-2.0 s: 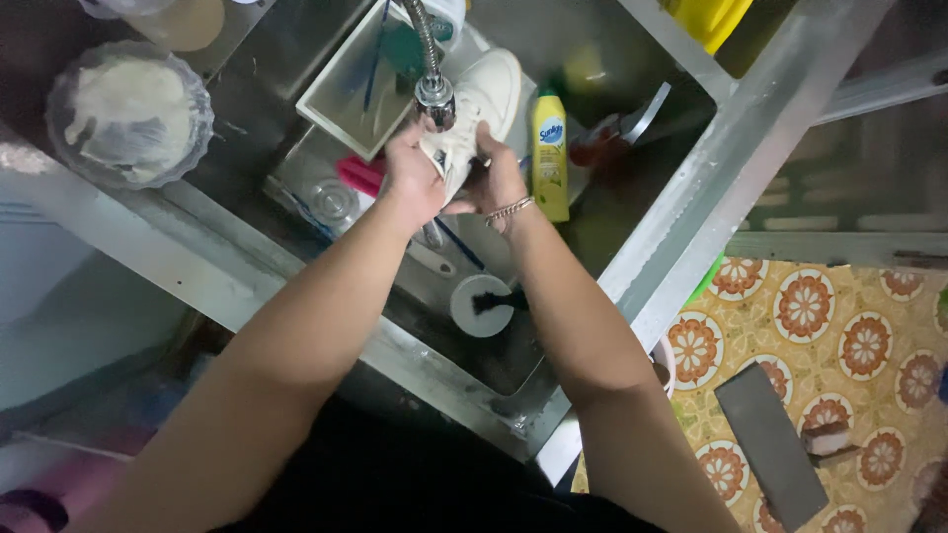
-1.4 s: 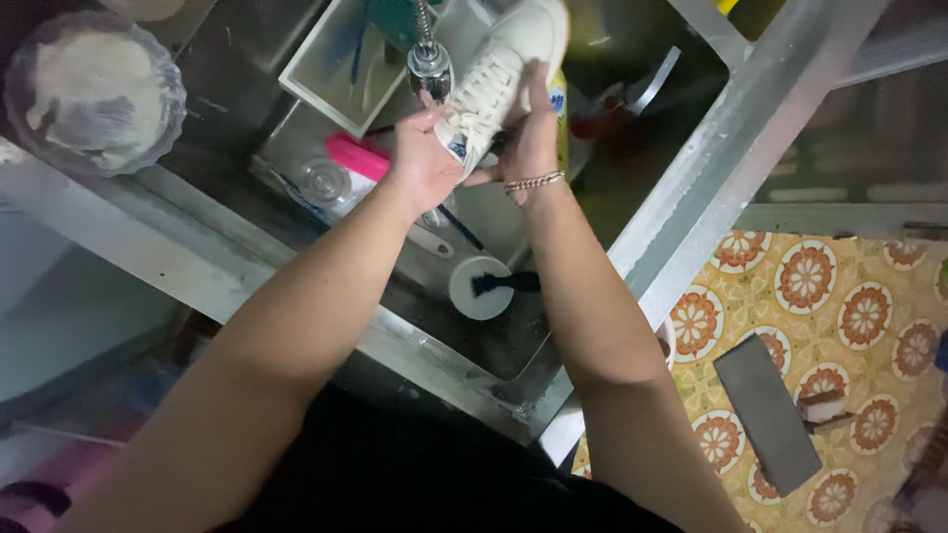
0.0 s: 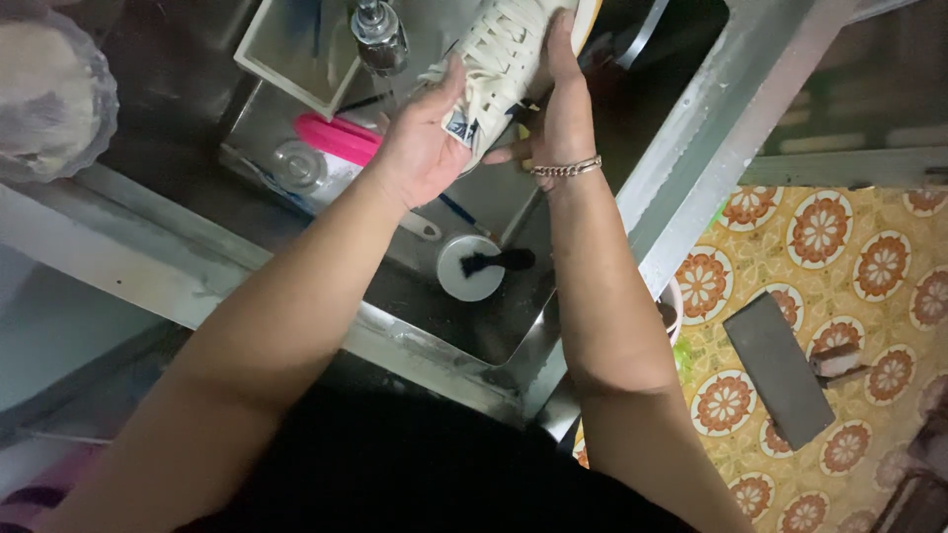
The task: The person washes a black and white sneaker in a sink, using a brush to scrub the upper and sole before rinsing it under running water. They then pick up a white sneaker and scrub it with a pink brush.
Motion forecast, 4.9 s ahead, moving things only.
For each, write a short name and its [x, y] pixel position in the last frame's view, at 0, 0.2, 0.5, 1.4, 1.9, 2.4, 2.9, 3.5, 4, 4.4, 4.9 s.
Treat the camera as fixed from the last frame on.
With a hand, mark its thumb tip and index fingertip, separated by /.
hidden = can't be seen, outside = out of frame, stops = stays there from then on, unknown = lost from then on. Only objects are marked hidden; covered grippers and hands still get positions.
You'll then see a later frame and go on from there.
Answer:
white sneaker with blue swoosh: [512, 56] [515, 57] [513, 59] [533, 47] [546, 30] [501, 73] [564, 45] [579, 71] [509, 186] [497, 279] [496, 284]
pink scrub brush: [339, 139] [339, 139] [339, 139] [339, 139] [339, 139] [339, 139] [339, 139] [445, 206] [580, 292] [626, 347] [573, 387]
left hand: [452, 64]/[502, 55] [433, 48]/[505, 47] [445, 65]/[493, 56] [462, 48]/[513, 48] [472, 66]/[516, 56] [405, 55]/[495, 46] [463, 59]/[508, 42] [465, 70]/[538, 78] [418, 159]/[508, 167] [435, 243]/[507, 244] [419, 250]/[517, 247]
right hand: [567, 20]/[521, 34] [573, 19]/[528, 34] [561, 31]/[524, 50] [588, 19]/[554, 24] [653, 18]/[555, 9] [606, 37]/[513, 34] [431, 168]/[429, 146] [434, 200]/[442, 185] [554, 290]/[567, 262] [568, 304]/[612, 258] [537, 329]/[562, 295]

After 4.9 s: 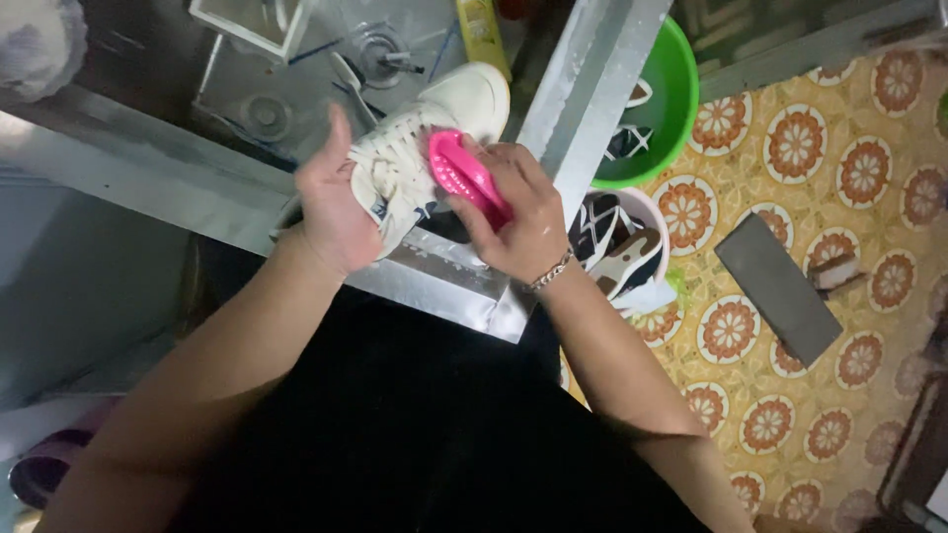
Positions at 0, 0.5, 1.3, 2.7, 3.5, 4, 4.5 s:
white sneaker with blue swoosh: [422, 148] [419, 149] [427, 157] [426, 189] [440, 191] [429, 191] [423, 181]
pink scrub brush: [468, 178] [508, 153] [533, 126] [421, 214] [379, 211] [359, 229] [373, 207]
left hand: [334, 105]/[442, 118] [310, 97]/[436, 113] [308, 103]/[444, 123] [481, 270]/[483, 217] [477, 263]/[483, 222] [474, 269]/[484, 225] [461, 235]/[488, 224]
right hand: [466, 185]/[481, 143] [479, 183]/[496, 149] [489, 151]/[508, 113] [460, 250]/[442, 205] [458, 251]/[428, 210] [437, 261]/[399, 224] [446, 245]/[402, 209]

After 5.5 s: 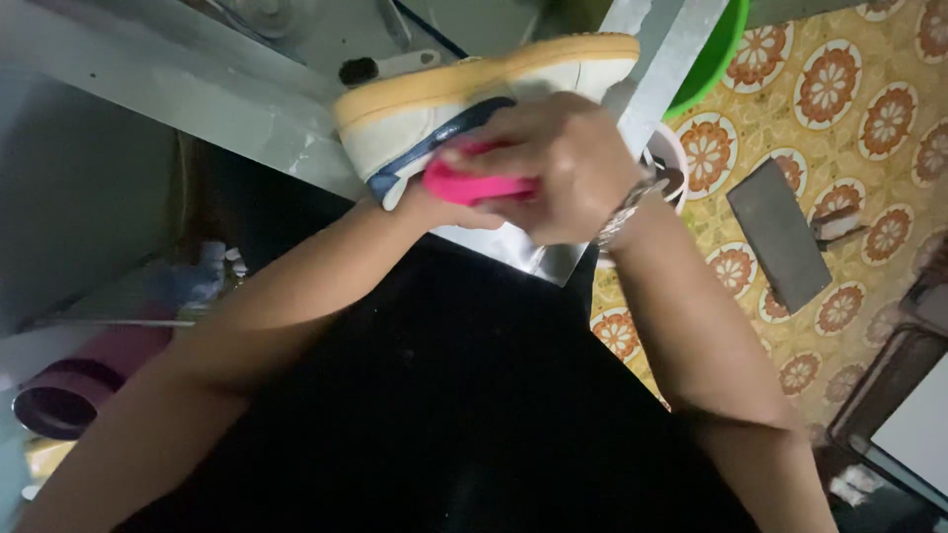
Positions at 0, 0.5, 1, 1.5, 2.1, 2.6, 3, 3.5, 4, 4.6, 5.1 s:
white sneaker with blue swoosh: [467, 111] [467, 117] [474, 103] [485, 110] [484, 105] [497, 43] [496, 36] [506, 45] [513, 48] [512, 54] [513, 44]
pink scrub brush: [480, 176] [551, 154] [474, 177] [550, 241] [575, 242] [655, 184] [523, 123] [554, 96] [491, 156] [530, 128] [499, 137]
left hand: [497, 210]/[503, 167] [512, 208]/[516, 158] [516, 214]/[534, 159] [498, 149]/[515, 109] [481, 127]/[518, 144] outside outside [465, 11]/[524, 16] outside/[525, 8] [460, 4]/[531, 20] [450, 2]/[519, 13]
right hand: [507, 205]/[466, 162] [535, 191]/[512, 150] [487, 207]/[462, 169] [536, 276]/[546, 205] [555, 281]/[568, 213] [632, 208]/[664, 158] [488, 162]/[537, 78] [502, 156]/[534, 90] [478, 183]/[508, 127] [494, 166]/[520, 95] [493, 152]/[517, 100]

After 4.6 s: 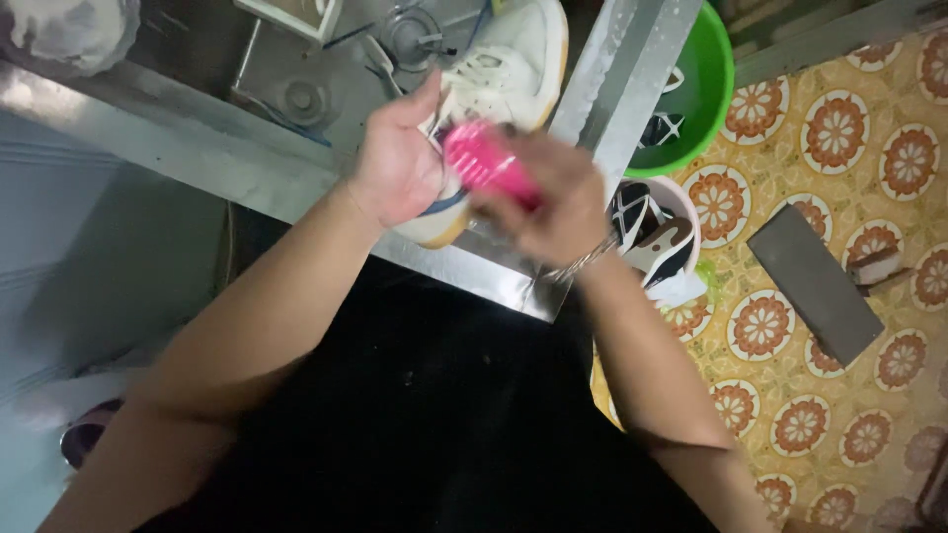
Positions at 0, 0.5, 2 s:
white sneaker with blue swoosh: [481, 104] [480, 95] [469, 137]
pink scrub brush: [492, 164] [464, 173] [567, 132]
left hand: [432, 65]/[496, 74] [421, 64]/[484, 69] [428, 146]/[479, 136]
right hand: [463, 199]/[479, 136] [461, 187]/[477, 140] [542, 153]/[577, 90]

